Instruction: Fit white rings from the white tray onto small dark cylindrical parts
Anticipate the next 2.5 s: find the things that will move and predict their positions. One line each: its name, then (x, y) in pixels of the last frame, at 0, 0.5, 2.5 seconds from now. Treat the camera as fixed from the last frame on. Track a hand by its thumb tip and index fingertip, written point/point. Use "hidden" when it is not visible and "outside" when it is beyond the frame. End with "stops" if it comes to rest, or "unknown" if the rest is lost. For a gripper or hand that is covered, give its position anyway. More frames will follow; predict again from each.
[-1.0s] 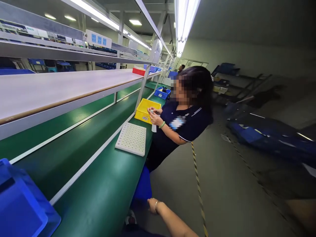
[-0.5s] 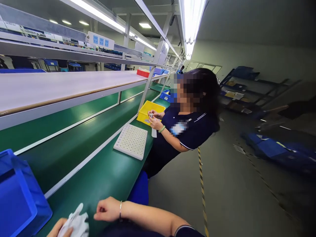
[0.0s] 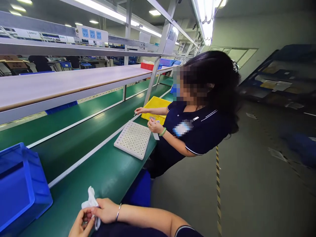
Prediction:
white glove: (92, 207) (108, 202) (100, 202)
left hand: (95, 216)/(94, 211) (107, 205)/(102, 210) (105, 182)/(101, 172)
right hand: (91, 213)/(88, 213) (109, 206)/(109, 206) (105, 235)/(110, 227)

